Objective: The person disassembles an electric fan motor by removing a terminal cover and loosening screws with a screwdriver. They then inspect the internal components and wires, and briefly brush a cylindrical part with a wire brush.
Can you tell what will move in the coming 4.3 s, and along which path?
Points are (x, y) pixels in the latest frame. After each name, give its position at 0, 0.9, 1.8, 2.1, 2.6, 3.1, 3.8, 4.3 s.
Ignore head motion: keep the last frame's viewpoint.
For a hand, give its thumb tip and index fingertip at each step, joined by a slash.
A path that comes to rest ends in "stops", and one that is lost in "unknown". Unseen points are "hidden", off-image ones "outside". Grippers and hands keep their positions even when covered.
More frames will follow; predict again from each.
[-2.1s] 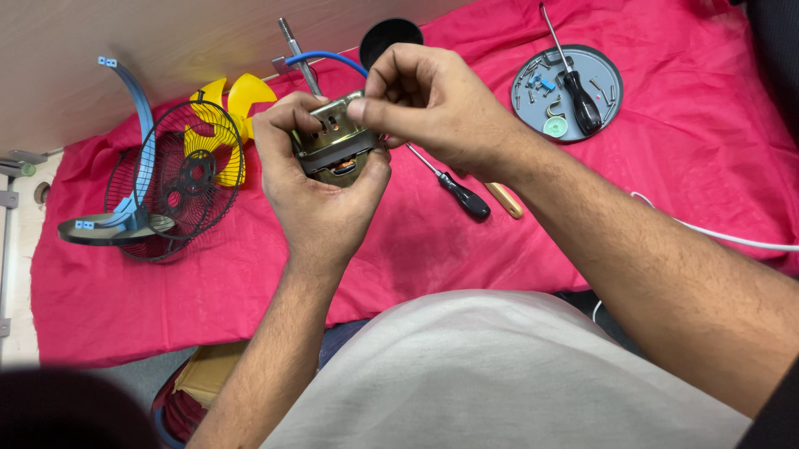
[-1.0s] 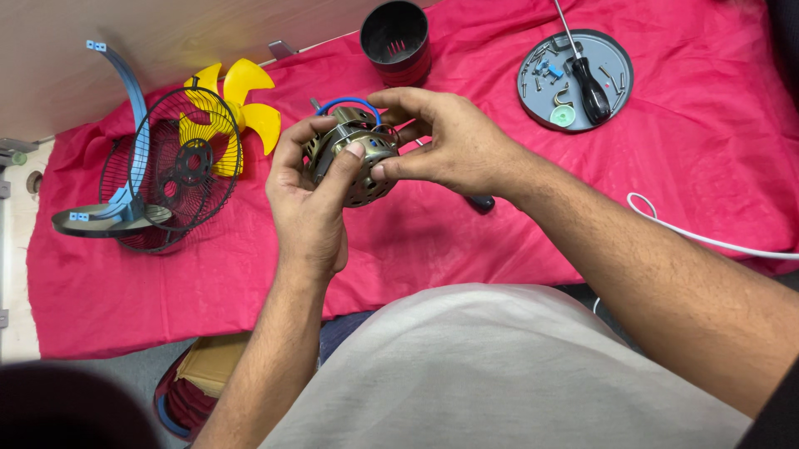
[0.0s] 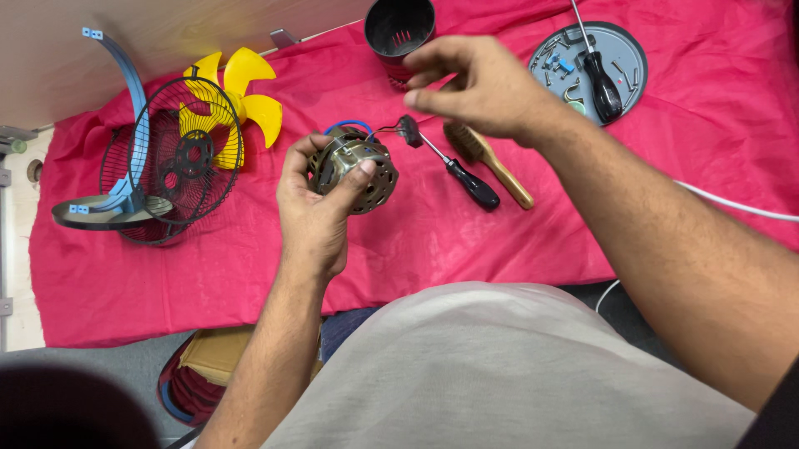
metal fan motor with blue wire: (353, 170) (341, 174) (335, 173) (335, 175) (336, 177) (336, 176) (323, 180) (324, 181)
black-handled screwdriver: (456, 170) (418, 133) (392, 148) (389, 148) (391, 148) (395, 141) (381, 148) (382, 152)
left hand: (368, 168)/(331, 140) (340, 158)/(316, 147) (341, 161)/(311, 147) (343, 163)/(312, 148) (346, 164)/(315, 149) (343, 161)/(312, 148) (328, 166)/(298, 155) (327, 166)/(297, 156)
right hand: (418, 108)/(415, 72) (458, 132)/(440, 131) (423, 171)/(410, 136) (422, 171)/(427, 140) (417, 160)/(429, 127) (424, 152)/(441, 125) (413, 151)/(435, 147) (407, 157)/(428, 152)

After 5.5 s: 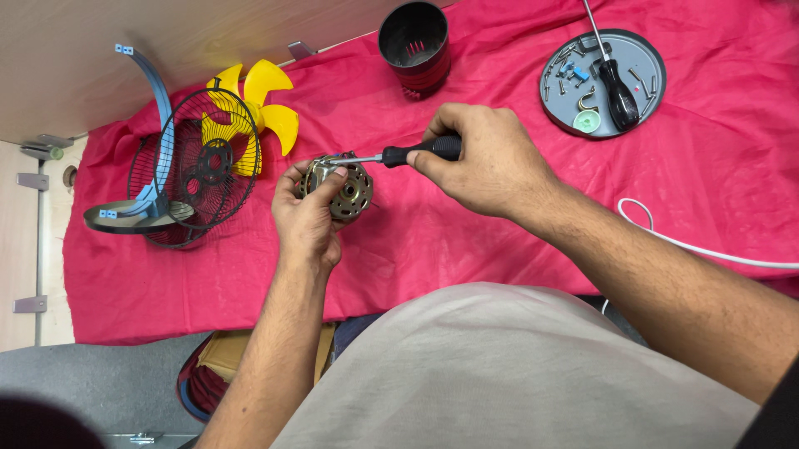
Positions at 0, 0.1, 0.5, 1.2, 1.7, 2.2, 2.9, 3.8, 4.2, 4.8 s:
metal fan motor with blue wire: (338, 188) (339, 188) (342, 189) (350, 189) stops
black-handled screwdriver: (395, 156) (394, 157) (398, 158) (412, 159) (409, 160) (407, 160) (406, 159) (407, 161) (413, 153) (407, 158)
left hand: (340, 172)/(312, 162) (342, 172)/(313, 160) (345, 173)/(317, 160) (351, 173)/(326, 160) stops
right hand: (417, 161)/(437, 146) (417, 157)/(437, 149) (425, 162)/(443, 153) (436, 169)/(450, 152) (430, 169)/(451, 157) (432, 163)/(451, 161) (441, 175)/(443, 146) (433, 176)/(451, 143) (438, 163)/(442, 146) (437, 167)/(458, 163)

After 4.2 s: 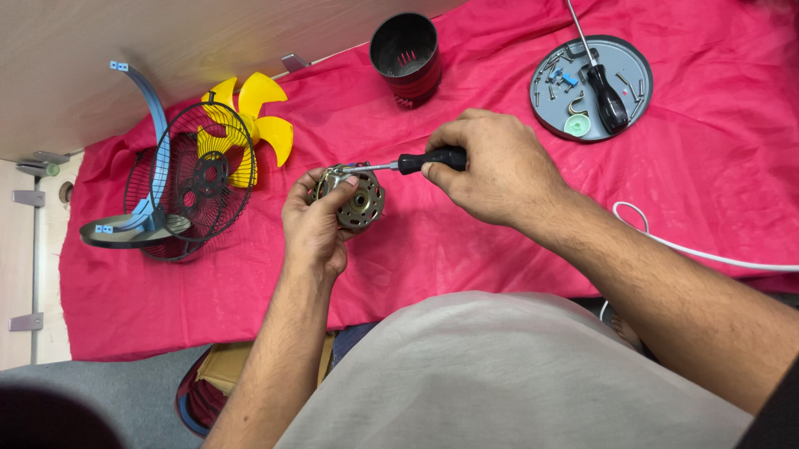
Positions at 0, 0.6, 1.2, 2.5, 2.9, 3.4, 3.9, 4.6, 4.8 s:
metal fan motor with blue wire: (351, 197) (347, 196) (349, 194) (331, 175) (333, 178) (338, 183) (343, 188) (348, 195) (349, 196)
black-handled screwdriver: (407, 163) (401, 168) (406, 169) (402, 168) (401, 171) (399, 180) (405, 175) stops
left hand: (352, 181)/(327, 170) (348, 180)/(324, 168) (350, 179)/(325, 166) (345, 169)/(305, 148) (344, 170)/(310, 148) (349, 174)/(317, 153) (354, 178)/(323, 161) (354, 182)/(329, 166) (355, 184)/(330, 168)
right hand: (432, 173)/(436, 156) (431, 177)/(452, 171) (429, 176)/(453, 162) (442, 192)/(450, 163) (436, 196)/(445, 163) (432, 186)/(442, 198) (430, 183)/(440, 170) (438, 184)/(447, 170) (437, 185)/(450, 174)

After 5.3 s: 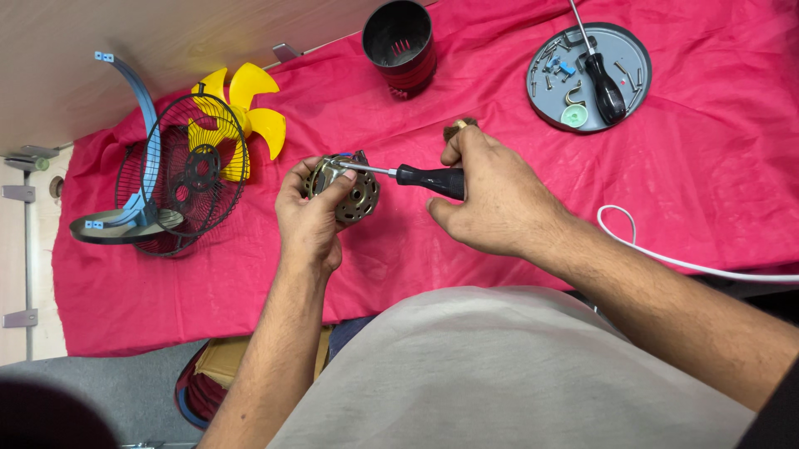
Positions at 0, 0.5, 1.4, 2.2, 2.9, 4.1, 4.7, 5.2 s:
right hand: (431, 195)/(448, 170) (431, 190)/(445, 152) (425, 196)/(442, 161) (432, 177)/(450, 172) (429, 187)/(442, 163) (431, 188)/(449, 158) (436, 174)/(458, 173) (432, 171)/(457, 175)

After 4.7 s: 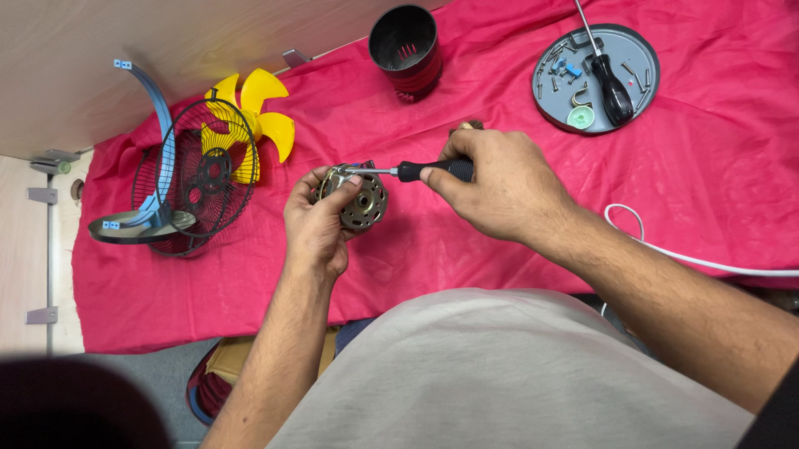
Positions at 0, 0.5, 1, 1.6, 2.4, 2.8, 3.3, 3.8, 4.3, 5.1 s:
black-handled screwdriver: (407, 171) (408, 172) (402, 173) (394, 172) (393, 169) (392, 180) (397, 183) (395, 182) (388, 177) (391, 172)
right hand: (433, 179)/(455, 177) (429, 176)/(454, 179) (425, 179)/(448, 175) (420, 182)/(427, 158) (426, 185)/(440, 158) (418, 195)/(437, 167) (428, 196)/(441, 169) (420, 194)/(438, 177) (405, 184)/(435, 176) (423, 187)/(418, 162)

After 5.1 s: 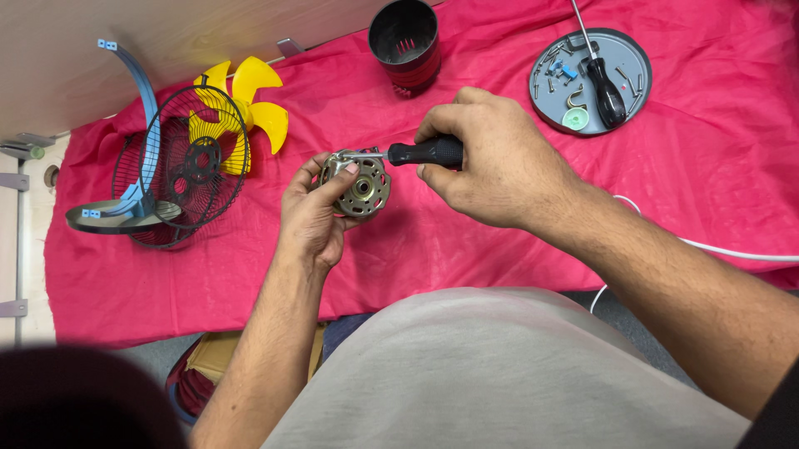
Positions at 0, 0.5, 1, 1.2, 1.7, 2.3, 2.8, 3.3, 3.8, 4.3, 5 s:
metal fan motor with blue wire: (356, 185) (359, 186) (358, 186) (368, 175) (391, 166) (408, 165) (412, 162) (372, 176) (354, 176) (351, 173) (364, 172)
black-handled screwdriver: (399, 155) (398, 156) (425, 94) (451, 97) (430, 105) (453, 92) (457, 91) (440, 124) (429, 158) (430, 159) (431, 164)
left hand: (351, 168)/(333, 154) (355, 176)/(329, 156) (349, 179)/(333, 156) (356, 169)/(343, 141) (373, 162)/(366, 124) (401, 175)/(374, 131) (407, 176)/(375, 129) (375, 185)/(337, 151) (361, 182)/(321, 153) (364, 179)/(321, 148) (378, 180)/(336, 149)
right hand: (431, 171)/(427, 146) (423, 172)/(424, 148) (453, 102)/(455, 123) (438, 135)/(449, 123) (404, 181)/(423, 142) (421, 174)/(435, 134) (426, 172)/(436, 134) (456, 166)/(450, 128) (456, 178)/(438, 151) (459, 175)/(441, 150) (456, 184)/(439, 153)

